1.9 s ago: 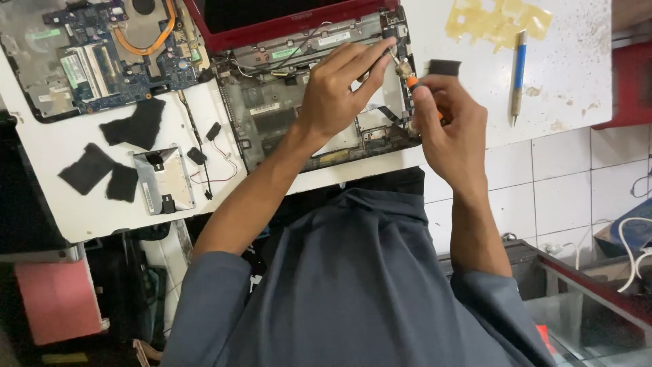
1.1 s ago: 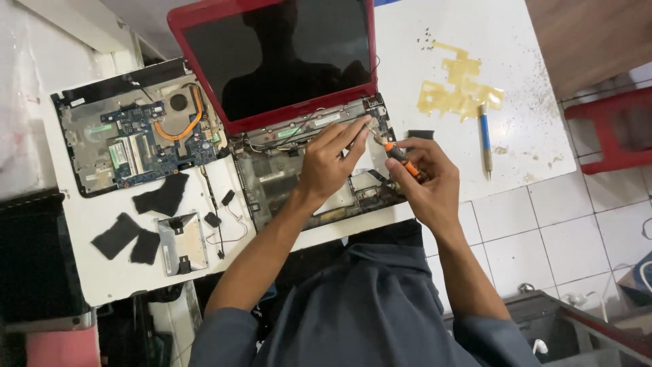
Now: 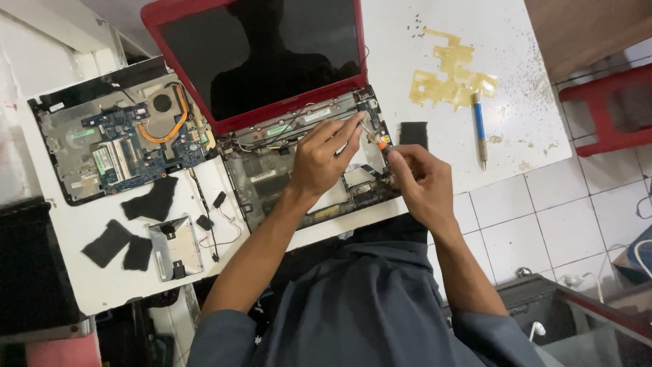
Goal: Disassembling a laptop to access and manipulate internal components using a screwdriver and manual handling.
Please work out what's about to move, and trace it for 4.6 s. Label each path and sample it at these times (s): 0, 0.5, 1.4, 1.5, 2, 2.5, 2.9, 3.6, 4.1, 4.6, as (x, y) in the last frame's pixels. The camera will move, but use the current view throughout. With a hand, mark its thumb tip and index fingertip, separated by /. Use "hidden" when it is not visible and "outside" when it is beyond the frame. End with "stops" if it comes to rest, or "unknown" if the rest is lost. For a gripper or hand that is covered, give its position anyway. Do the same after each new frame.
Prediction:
orange and black screwdriver: (385, 149) (387, 156) (402, 150) (415, 144) (441, 119) (463, 98) (479, 83) (401, 130) (404, 128) (414, 126)
small circuit board with ribbon cable: (366, 107) (366, 107) (366, 107) (366, 107) (366, 107) (366, 107) (366, 107) (359, 114) (362, 117) (367, 122)
left hand: (360, 130)/(362, 116) (355, 128)/(360, 113) (362, 131)/(367, 117) (362, 132)/(366, 118) (363, 142)/(365, 124) (362, 144)/(365, 128) (363, 145)/(365, 130) (362, 142)/(358, 127) (358, 138)/(361, 129) (345, 134)/(356, 117)
right hand: (389, 152)/(386, 156) (379, 158)/(389, 149) (401, 156)/(397, 148) (416, 145)/(410, 139) (435, 48)/(434, 53) (420, 33)/(427, 34) (414, 40)/(424, 37) (361, 127)/(361, 119) (366, 124)/(366, 115) (380, 118)/(375, 108)

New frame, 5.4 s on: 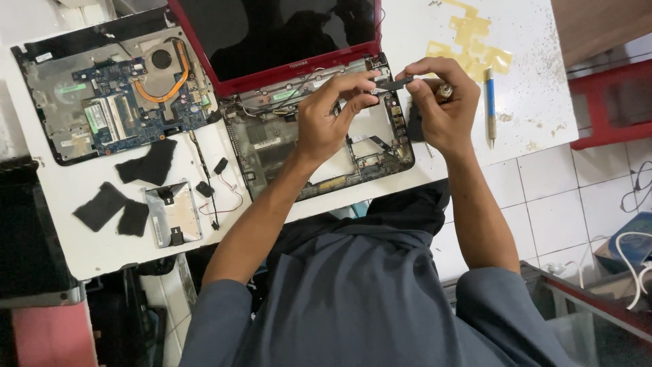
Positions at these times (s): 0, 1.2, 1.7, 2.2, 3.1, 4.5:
orange and black screwdriver: (444, 92) (445, 97) (450, 90) (465, 112) (403, 175) hidden
small circuit board with ribbon cable: (390, 85) (389, 81) (388, 76) (429, 62) (380, 103) (170, 163)
left hand: (374, 100)/(370, 86) (376, 100)/(372, 76) (378, 108)/(372, 70) (345, 76)/(342, 63) (362, 106)/(346, 99) (150, 152)/(129, 162)
right hand: (412, 79)/(409, 72) (410, 83)/(413, 78) (418, 73)/(417, 88) (455, 57)/(457, 82) (406, 118)/(386, 129) (356, 216)/(355, 185)

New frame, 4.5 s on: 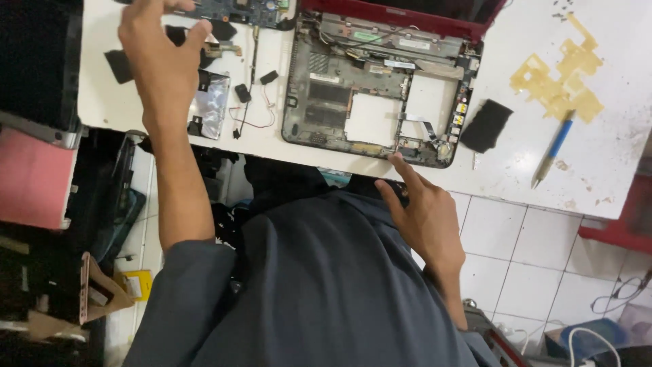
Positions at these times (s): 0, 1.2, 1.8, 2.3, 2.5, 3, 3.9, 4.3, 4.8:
orange and black screwdriver: hidden hidden (522, 190) (523, 201) (535, 182) (533, 169) (507, 141) (490, 145) (474, 139)
left hand: (211, 19)/(188, 16) (446, 141)/(446, 132) (438, 139)/(455, 132) (441, 142)/(458, 133) (434, 141)/(453, 136) (429, 145)/(448, 140) (423, 141)/(442, 140) stops
right hand: (379, 187)/(392, 157) (402, 198)/(402, 173) (551, 187)/(555, 171) (537, 187)/(529, 169) (544, 203)/(502, 168) (506, 153)/(495, 143) (474, 137)/(544, 139) (463, 135)/(517, 150) (458, 140)/(496, 138)

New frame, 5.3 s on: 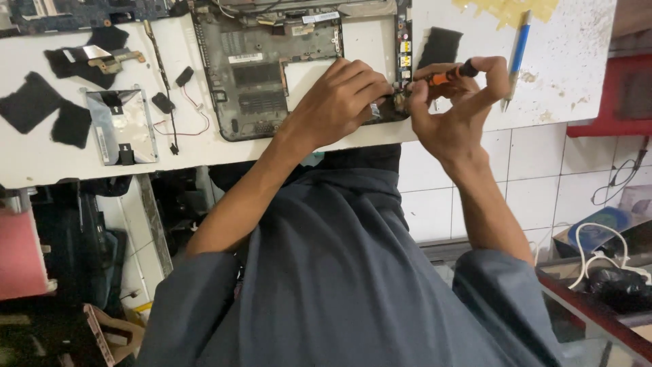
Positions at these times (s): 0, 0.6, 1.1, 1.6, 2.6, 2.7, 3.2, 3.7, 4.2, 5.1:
orange and black screwdriver: (443, 77) hidden hidden hidden hidden hidden hidden hidden hidden (412, 83)
left hand: (370, 98)/(387, 90) (368, 99)/(387, 92) (369, 103)/(387, 95) (373, 102)/(391, 90) (377, 105)/(396, 93) (378, 105)/(395, 90) (379, 101)/(394, 82) (381, 102)/(398, 87) (373, 86)/(386, 73) (374, 84)/(385, 72)
right hand: (421, 78)/(459, 72) (407, 85)/(463, 108) (438, 91)/(434, 95) (424, 85)/(447, 97) (450, 94)/(435, 93) (445, 83)/(458, 103) (449, 85)/(449, 82) (401, 84)/(456, 102) (441, 84)/(431, 81) (468, 100)/(425, 82)

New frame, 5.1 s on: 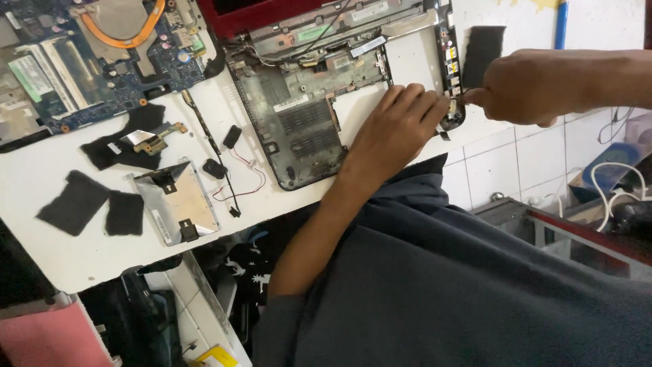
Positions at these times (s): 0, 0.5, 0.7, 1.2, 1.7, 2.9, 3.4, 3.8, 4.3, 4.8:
left hand: (429, 112)/(445, 101) (428, 114)/(442, 99) (431, 119)/(447, 105) (427, 100)/(438, 83) (433, 105)/(441, 85) (449, 130)/(467, 110) (459, 133)/(472, 112) (459, 135)/(472, 117) (463, 136)/(477, 118) (464, 136)/(479, 118)
right hand: (531, 106)/(472, 93) (521, 102)/(499, 88) (506, 115)/(497, 94) (473, 77)/(467, 110) (477, 97)/(491, 114) (518, 107)/(517, 100) (543, 112)/(516, 107) (499, 128)/(525, 108) (540, 111)/(504, 106) (551, 110)/(523, 94)

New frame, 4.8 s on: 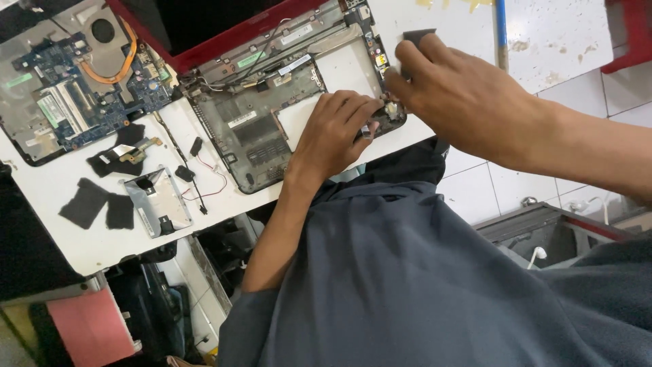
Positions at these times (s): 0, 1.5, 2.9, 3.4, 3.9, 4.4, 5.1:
right hand: (431, 90)/(400, 78) (417, 97)/(440, 96) (427, 104)/(425, 108) (427, 102)/(427, 114) (396, 106)/(427, 90) (417, 95)/(420, 95) (432, 100)/(438, 120)

